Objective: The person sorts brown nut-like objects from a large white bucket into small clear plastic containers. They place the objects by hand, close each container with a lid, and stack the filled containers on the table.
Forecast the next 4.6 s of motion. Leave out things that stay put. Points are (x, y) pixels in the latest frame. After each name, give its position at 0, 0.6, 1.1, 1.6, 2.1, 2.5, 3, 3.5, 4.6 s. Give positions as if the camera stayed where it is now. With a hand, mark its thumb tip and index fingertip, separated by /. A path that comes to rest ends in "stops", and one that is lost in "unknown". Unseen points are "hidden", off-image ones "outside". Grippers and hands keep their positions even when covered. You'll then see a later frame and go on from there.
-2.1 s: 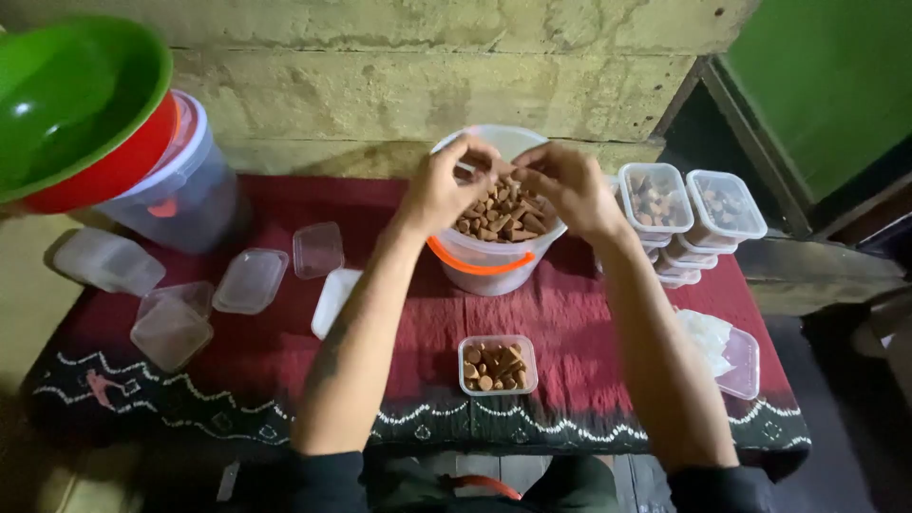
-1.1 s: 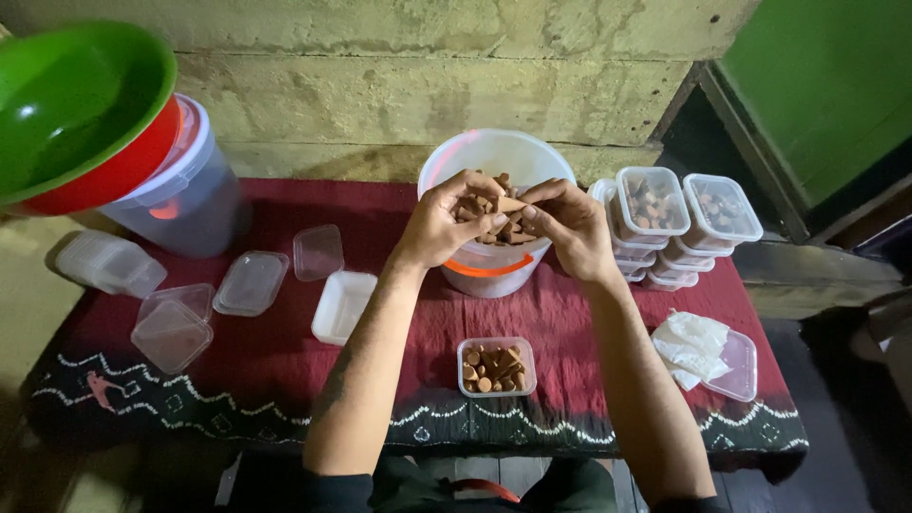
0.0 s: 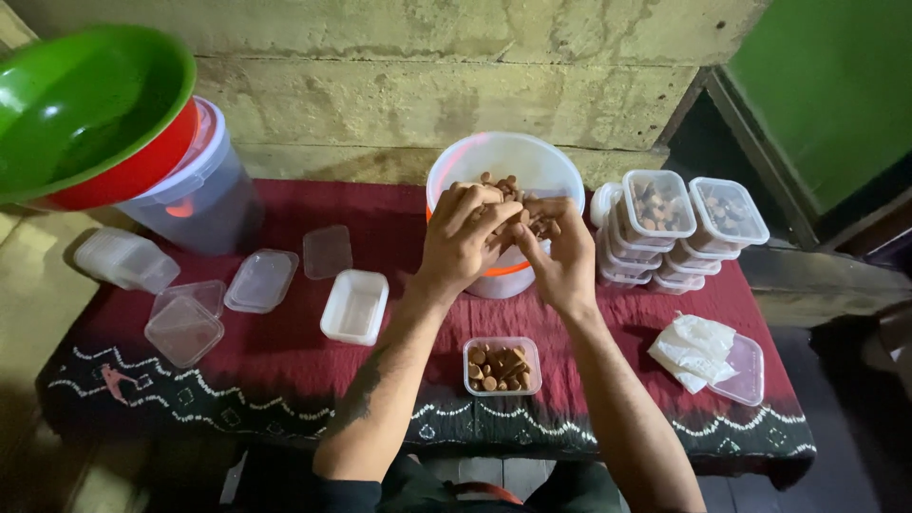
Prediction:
few brown cone-shaped pieces: (522, 218) (523, 218) (527, 221) (527, 221) (531, 224) (528, 229) (533, 233) (520, 327) (491, 367)
left hand: (525, 218)/(523, 211) (519, 224)/(508, 217) (517, 227)/(513, 215) (537, 235)/(531, 223) (519, 235)/(520, 226) (515, 230)/(513, 225) (517, 244)/(518, 239) (483, 323)/(488, 313) (488, 399)/(482, 379)
right hand: (512, 222)/(522, 207) (528, 221)/(525, 206) (531, 228)/(533, 204) (534, 227)/(526, 206) (536, 232)/(548, 200) (528, 241)/(542, 211) (535, 239)/(539, 215) (513, 341)/(519, 324) (504, 387)/(495, 364)

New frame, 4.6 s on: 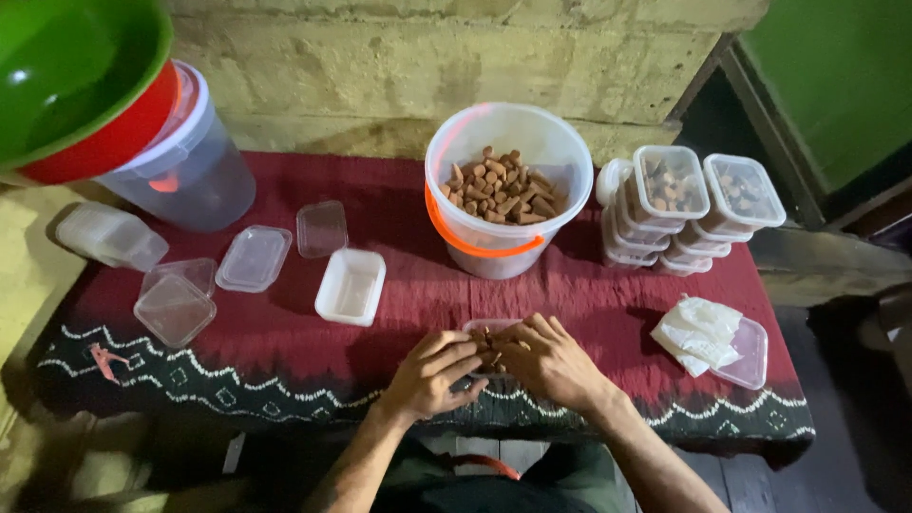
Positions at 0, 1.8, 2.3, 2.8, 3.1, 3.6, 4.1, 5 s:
few brown cone-shaped pieces: hidden hidden hidden (534, 149) (533, 194) (533, 213) (536, 210) (532, 223)
left hand: (488, 379)/(482, 358) (464, 151)/(472, 151) (464, 183)/(480, 172) (530, 165)/(528, 142) (524, 214)/(525, 182) (527, 233)/(525, 200) (538, 210)/(540, 194) (519, 226)/(518, 216)
right hand: (504, 366)/(496, 344) (530, 204)/(527, 178) (526, 201)/(536, 200) (549, 157)/(547, 147) (545, 203)/(548, 190) (553, 222)/(554, 212) (539, 211)/(540, 198) (545, 234)/(551, 210)

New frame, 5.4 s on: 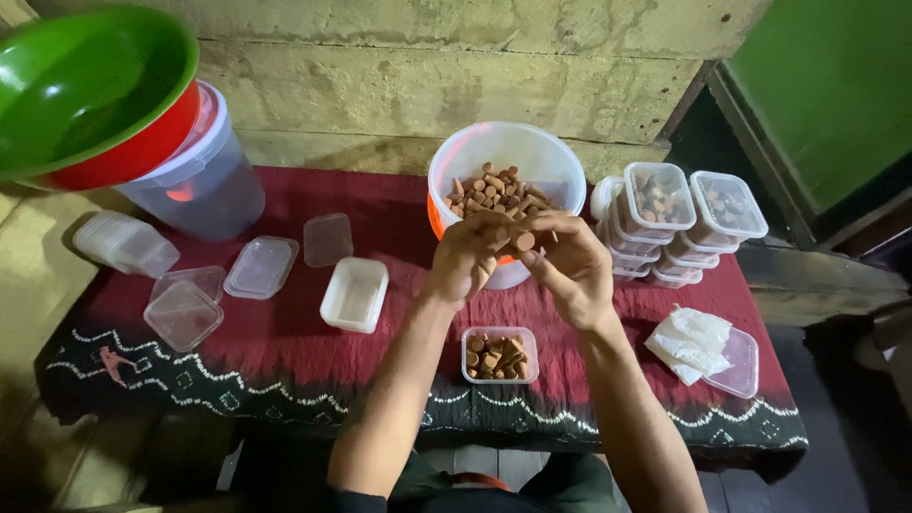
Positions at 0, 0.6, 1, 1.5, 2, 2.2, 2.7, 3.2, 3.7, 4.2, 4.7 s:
few brown cone-shaped pieces: (523, 239) (535, 232) (533, 235) (512, 342) (507, 354) (507, 353) hidden hidden hidden hidden hidden
left hand: (507, 231)/(507, 224) (537, 249)/(536, 231) (521, 240)/(523, 212) (494, 342)/(501, 342) (488, 368)/(499, 352) (491, 368)/(503, 352) (476, 341)/(479, 336) (486, 357)/(479, 357) (484, 357)/(478, 359) (481, 348)/(480, 346) (472, 335)/(485, 328)
right hand: (522, 252)/(532, 222) (530, 237)/(534, 215) (533, 252)/(535, 236) (524, 365)/(524, 352) (514, 368)/(518, 368) (514, 369)/(523, 372) (528, 359)/(529, 354) (510, 361)/(510, 353) (503, 346)/(508, 340) (504, 345)/(512, 339) (506, 352)/(510, 330)

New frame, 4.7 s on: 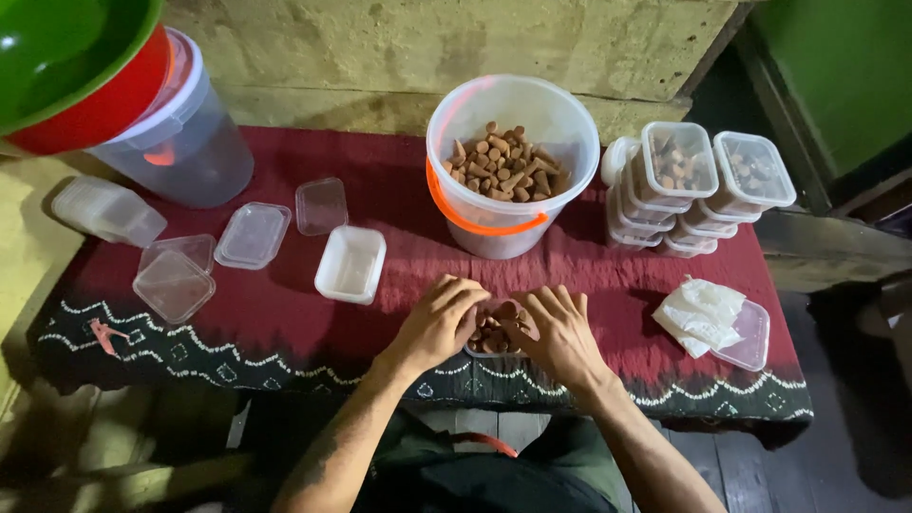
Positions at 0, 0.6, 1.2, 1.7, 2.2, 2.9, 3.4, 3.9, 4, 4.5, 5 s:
clear plastic lid: (252, 235) (252, 235) (252, 235) (252, 235) (256, 229) (210, 203) (499, 329) stops
left hand: (474, 309)/(488, 301) (475, 324)/(478, 317) (472, 309)/(481, 309) (406, 284)/(421, 271) (283, 242)/(255, 228) (198, 222)/(199, 217) (485, 307)/(490, 302) (491, 299)/(494, 291) (490, 301)/(496, 291) (498, 348)/(503, 300) (495, 354)/(502, 304)
right hand: (509, 325)/(514, 302) (512, 331)/(519, 329) (509, 338)/(516, 333) (526, 325)/(524, 318) (550, 326)/(547, 322) (559, 323)/(554, 315) (533, 324)/(539, 311) (530, 332)/(533, 304) (531, 332)/(529, 300) (532, 331)/(532, 303) (523, 342)/(534, 314)

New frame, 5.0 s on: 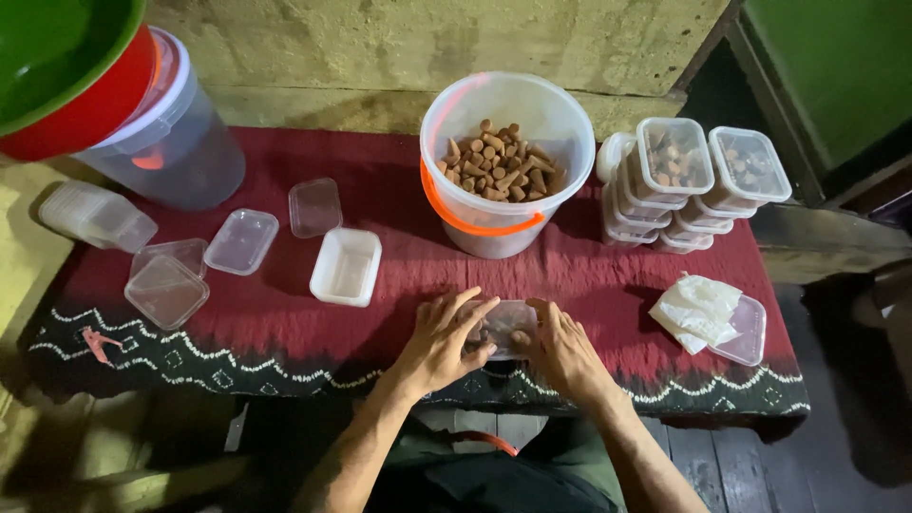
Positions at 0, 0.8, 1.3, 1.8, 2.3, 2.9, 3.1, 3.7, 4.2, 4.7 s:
clear plastic container of brown pieces: (500, 331) (510, 323) (515, 316) (511, 316) (512, 312) (517, 301) (514, 311) (516, 337) (789, 289) (776, 234)
clear plastic lid: (500, 328) (511, 320) (515, 312) (511, 311) (512, 308) (517, 297) (514, 307) (518, 333) (808, 288) (781, 230)
left hand: (491, 351)/(498, 301) (494, 313)/(496, 271) (493, 280)/(495, 275) (495, 282)/(497, 281) (491, 281)/(496, 283) (499, 313)/(480, 270) (500, 323)/(485, 277) (488, 305)/(501, 298) (466, 328)/(473, 304) (458, 335)/(460, 313)
right hand: (519, 339)/(530, 311) (516, 306)/(523, 304) (529, 295)/(528, 287) (537, 284)/(537, 288) (527, 305)/(521, 281) (535, 304)/(530, 286) (519, 323)/(521, 288) (523, 384)/(531, 323) (816, 337)/(818, 320) (754, 243)/(792, 230)

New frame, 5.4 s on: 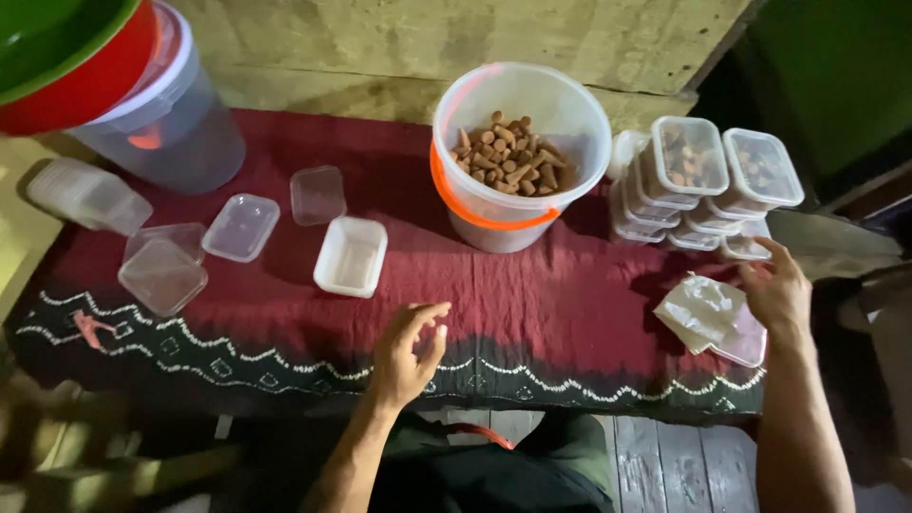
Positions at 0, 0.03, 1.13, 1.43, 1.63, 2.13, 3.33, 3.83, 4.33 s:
empty clear plastic container: (351, 256) (351, 256) (349, 256) (347, 256) (346, 257) (352, 217) (503, 319) stops
left hand: (442, 328)/(446, 306) (433, 326)/(436, 305) (359, 289)/(299, 257) (358, 300)/(295, 262) (367, 295)/(303, 259) (375, 294)/(292, 252) (484, 343)/(458, 257) (495, 130)/(498, 135) (507, 136)/(510, 151)
right hand: (748, 266)/(753, 238) (751, 265)/(758, 241) (337, 296)/(341, 295) (333, 294)/(341, 292) (333, 292)/(341, 290) (363, 258)/(366, 232) (539, 350)/(542, 305) (542, 140)/(532, 140) (538, 161)/(540, 155)

